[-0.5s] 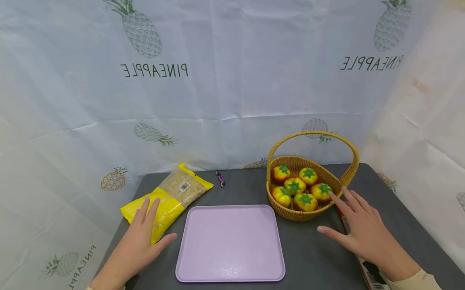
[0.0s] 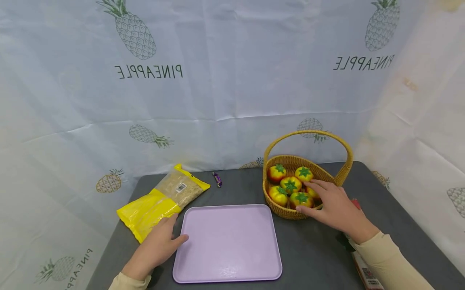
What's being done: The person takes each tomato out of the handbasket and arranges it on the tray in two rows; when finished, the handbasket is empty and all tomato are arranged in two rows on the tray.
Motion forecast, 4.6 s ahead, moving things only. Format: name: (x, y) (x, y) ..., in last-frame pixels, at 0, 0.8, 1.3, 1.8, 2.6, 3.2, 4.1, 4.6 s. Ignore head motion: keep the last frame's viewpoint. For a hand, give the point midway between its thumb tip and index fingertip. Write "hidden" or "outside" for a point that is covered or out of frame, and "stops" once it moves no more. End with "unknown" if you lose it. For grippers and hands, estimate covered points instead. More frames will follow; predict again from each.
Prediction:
yellow-red tomato: (302, 201) (299, 200) (299, 199) (296, 192) (244, 193) (214, 211) (203, 215) (202, 216)
right hand: (303, 198) (297, 202) (297, 203) (294, 194) (241, 196) (208, 214) (197, 219) (197, 216)

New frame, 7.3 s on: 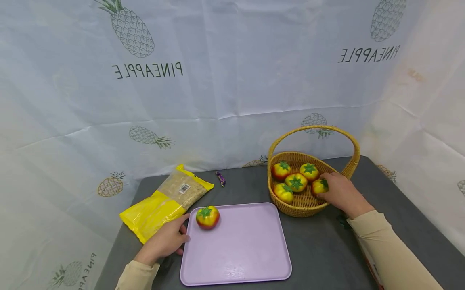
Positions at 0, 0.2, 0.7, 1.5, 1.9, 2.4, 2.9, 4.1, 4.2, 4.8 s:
yellow-red tomato: (320, 188) (320, 188) (317, 182) (264, 190) (243, 204) (235, 215) stops
right hand: (322, 188) (322, 188) (317, 182) (263, 191) (241, 207) (232, 218) stops

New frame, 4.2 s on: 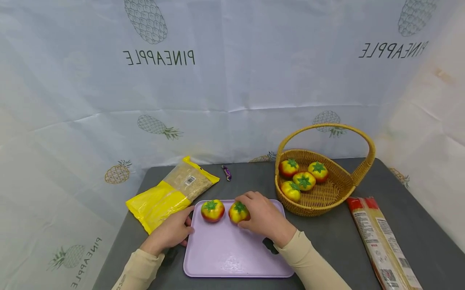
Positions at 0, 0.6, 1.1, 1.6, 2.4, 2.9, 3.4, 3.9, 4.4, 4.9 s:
yellow-red tomato: (304, 181) (304, 181) (304, 181) (304, 181) (304, 182) (304, 182) (307, 181) (304, 179) (283, 192) (271, 206)
right hand: (237, 216) (236, 215) (252, 203) (301, 186) (306, 183) (306, 184) (310, 183) (308, 181) (287, 196) (274, 209)

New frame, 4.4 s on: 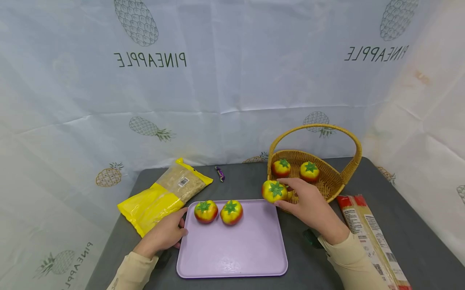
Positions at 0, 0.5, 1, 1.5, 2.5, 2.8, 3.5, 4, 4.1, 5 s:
yellow-red tomato: (275, 192) (263, 205) (257, 213) stops
right hand: (278, 195) (266, 208) (259, 216) (259, 216) (263, 214) (268, 210) (305, 170) (310, 167) (311, 167) (306, 169)

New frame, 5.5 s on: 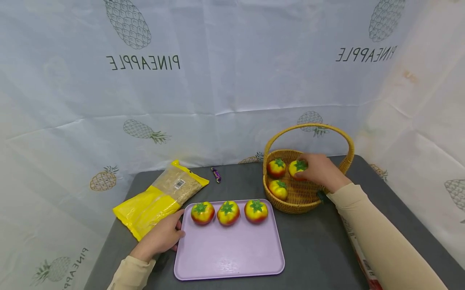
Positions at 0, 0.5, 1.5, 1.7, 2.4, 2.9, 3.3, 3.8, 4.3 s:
yellow-red tomato: (298, 169) (276, 182) (204, 241) (200, 245) (198, 248) (198, 245) (198, 242) (199, 242) (199, 245)
right hand: (298, 169) (273, 183) (198, 247) (194, 251) (192, 253) (192, 249) (192, 244) (193, 241) (204, 231)

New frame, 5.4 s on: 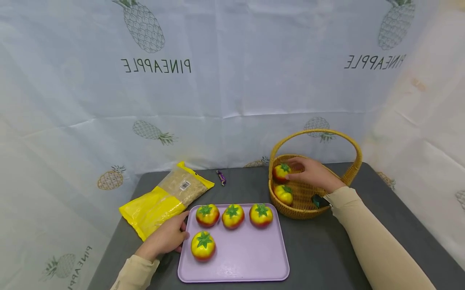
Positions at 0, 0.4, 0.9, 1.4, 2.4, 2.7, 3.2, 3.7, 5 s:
yellow-red tomato: (282, 173) (281, 173) (282, 173) (282, 173) (280, 184) (261, 201) (238, 231) (235, 240) (233, 245)
right hand: (288, 170) (286, 169) (284, 171) (283, 171) (280, 185) (261, 202) (237, 234) (233, 243) (231, 248)

